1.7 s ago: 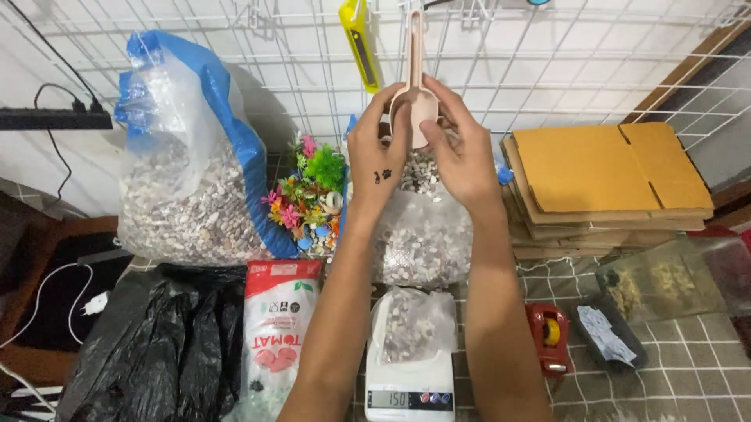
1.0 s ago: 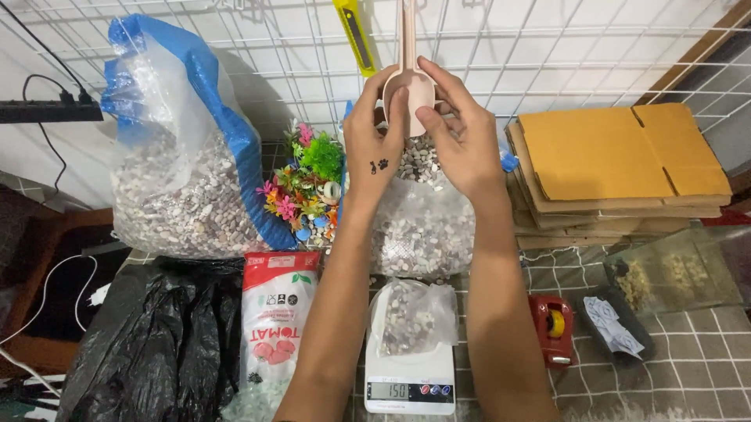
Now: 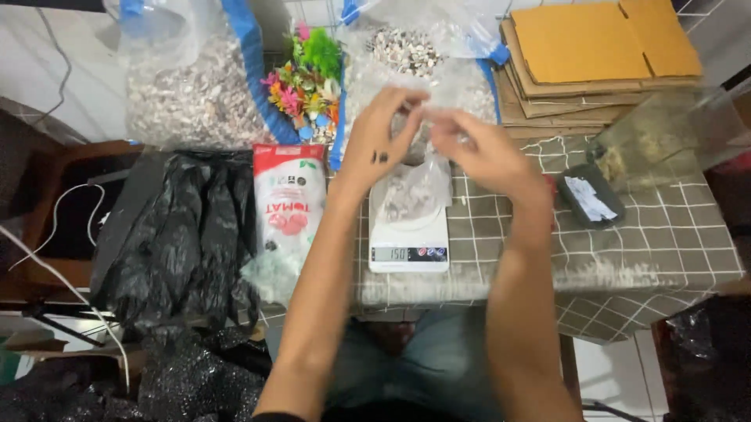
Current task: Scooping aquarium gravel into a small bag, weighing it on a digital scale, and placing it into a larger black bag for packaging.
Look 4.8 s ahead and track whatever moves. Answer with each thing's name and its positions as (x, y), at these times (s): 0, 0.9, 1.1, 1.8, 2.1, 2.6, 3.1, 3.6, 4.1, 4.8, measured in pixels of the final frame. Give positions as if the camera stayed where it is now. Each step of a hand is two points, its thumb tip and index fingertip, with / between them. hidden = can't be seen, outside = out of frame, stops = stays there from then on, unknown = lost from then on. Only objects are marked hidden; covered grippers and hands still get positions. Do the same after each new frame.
small clear bag of gravel: (411, 192) (409, 210) (410, 210) (409, 205) (409, 209) (420, 224) (409, 223) (407, 214) (426, 218) (414, 232)
left hand: (425, 111)/(430, 96) (405, 228)/(404, 197) (391, 220)/(399, 196) (397, 216)/(403, 209) (389, 213)/(403, 202) (399, 219)/(404, 208) (386, 214)/(398, 206) (388, 216)/(394, 214) (414, 232)/(413, 218) (411, 233)/(410, 203)
right hand: (430, 140)/(425, 115) (399, 212)/(419, 172) (413, 256)/(430, 180) (408, 217)/(442, 192) (419, 215)/(430, 188) (464, 214)/(454, 204) (412, 217)/(426, 198) (396, 224)/(407, 205) (445, 212)/(450, 192) (427, 214)/(424, 211)

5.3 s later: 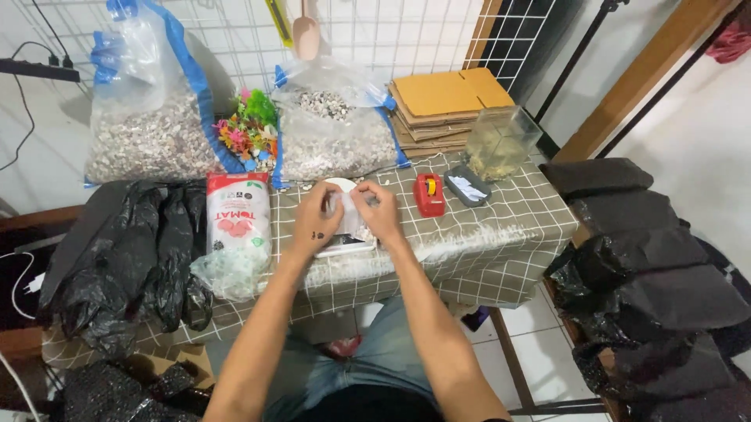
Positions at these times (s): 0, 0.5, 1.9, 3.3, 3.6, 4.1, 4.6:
left hand: (340, 199)/(342, 194) (332, 210)/(326, 215) (323, 188)/(324, 180) (297, 187)/(307, 182) (296, 183)/(310, 183) (305, 184)/(320, 194) (358, 207)/(335, 190)
right hand: (351, 191)/(350, 193) (350, 190)/(351, 198) (367, 183)/(365, 190) (373, 181)/(367, 190) (356, 184)/(355, 192) (369, 180)/(367, 191) (389, 177)/(382, 177)

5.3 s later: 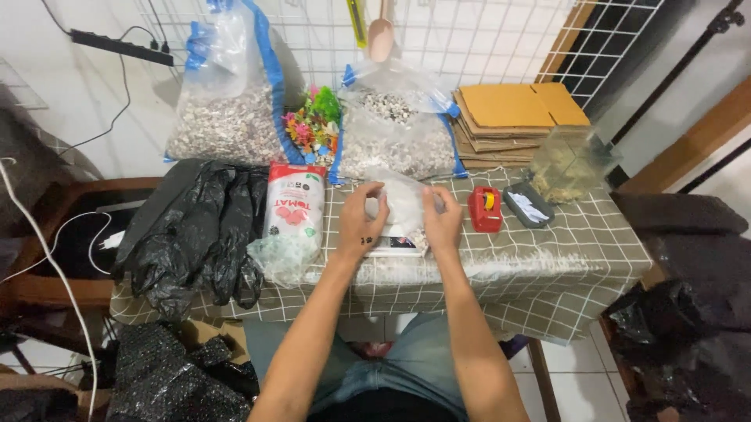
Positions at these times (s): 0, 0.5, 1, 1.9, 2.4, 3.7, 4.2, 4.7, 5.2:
small clear bag of gravel: (404, 209) (402, 209) (396, 216) (389, 220) (393, 214) (392, 207) (397, 211) (392, 228) (404, 239)
left hand: (384, 197)/(383, 185) (390, 194)/(375, 178) (364, 192)/(371, 186) (341, 204)/(345, 214) (376, 199)/(344, 179) (372, 195)/(377, 202) (379, 197)/(383, 192) (373, 207)/(381, 213) (390, 219)/(396, 218)
right hand: (423, 189)/(422, 189) (434, 187)/(425, 194) (422, 193)/(420, 197) (408, 195)/(406, 208) (418, 191)/(416, 191) (405, 192)/(407, 193) (404, 180)/(422, 145) (418, 187)/(426, 182) (409, 210)/(406, 183)

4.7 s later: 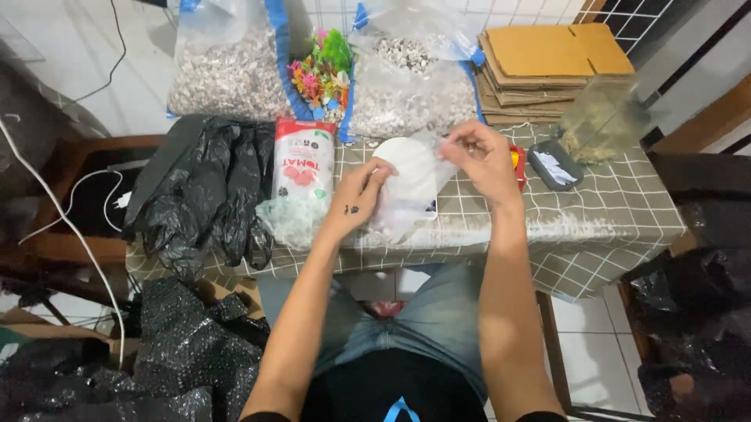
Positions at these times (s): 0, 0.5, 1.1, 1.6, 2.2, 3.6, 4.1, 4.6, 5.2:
small clear bag of gravel: (406, 191) (418, 203) (407, 200) (383, 175) (403, 174) (405, 142) (400, 140) (404, 153) (405, 159)
left hand: (386, 168)/(394, 175) (404, 182)/(411, 180) (382, 166)/(392, 168) (343, 159)/(352, 159) (388, 175)/(391, 185) (402, 176)/(392, 163) (400, 177)/(388, 153) (404, 180)/(392, 153) (384, 175)/(388, 159)
right hand: (436, 147)/(446, 141) (425, 172)/(423, 142) (432, 168)/(432, 134) (392, 180)/(392, 178) (415, 162)/(418, 151) (407, 164)/(416, 151) (401, 176)/(419, 146) (408, 168)/(415, 144) (417, 162)/(412, 151)

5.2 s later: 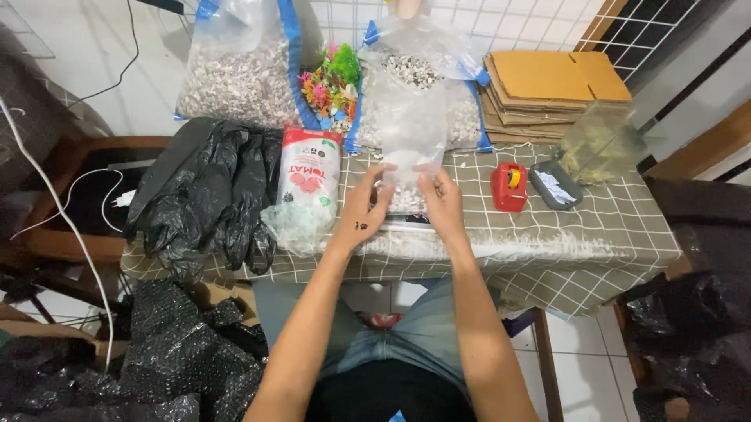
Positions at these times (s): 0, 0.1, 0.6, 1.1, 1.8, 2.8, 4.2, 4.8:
small clear bag of gravel: (411, 170) (412, 171) (416, 168) (410, 181) (399, 174) (401, 178) (408, 182) (428, 186)
left hand: (389, 185)/(394, 169) (388, 180)/(391, 168) (387, 202)/(415, 185) (397, 212)/(424, 198) (396, 179)/(401, 181) (406, 177)/(395, 169) (400, 193)/(386, 146) (419, 226)/(424, 198)
right hand: (421, 174)/(417, 163) (427, 173)/(423, 165) (427, 175)/(430, 158) (432, 170)/(424, 159) (415, 195)/(417, 161) (410, 183)/(415, 167) (417, 186)/(423, 174) (437, 181)/(448, 182)

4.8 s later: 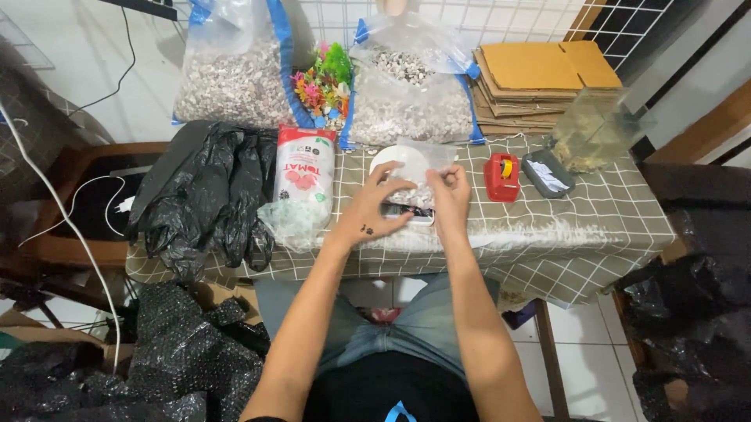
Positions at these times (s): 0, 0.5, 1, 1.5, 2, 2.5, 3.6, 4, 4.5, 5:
small clear bag of gravel: (419, 178) (394, 184) (399, 173) (398, 177) (380, 175) (380, 175) (380, 175) hidden hidden hidden
black plastic bag: (203, 195) (203, 195) (203, 195) (203, 195) (203, 195) (198, 184) (384, 119) (406, 151) (406, 155) (407, 148)
left hand: (412, 217)/(415, 189) (377, 169)/(383, 180) (389, 171)/(381, 147) (387, 177)/(386, 160) (357, 193)/(360, 180) (241, 222)/(230, 205) (289, 199)/(267, 181) (389, 165)/(399, 136) (372, 177)/(394, 152) (373, 175)/(382, 142)
right hand: (429, 173)/(440, 173) (396, 188)/(406, 164) (424, 169)/(434, 152) (410, 174)/(411, 161) (409, 166)/(405, 164) (206, 189)/(179, 170) (438, 119)/(440, 111) (427, 152)/(444, 135) (411, 175)/(429, 148) (417, 167)/(428, 149)

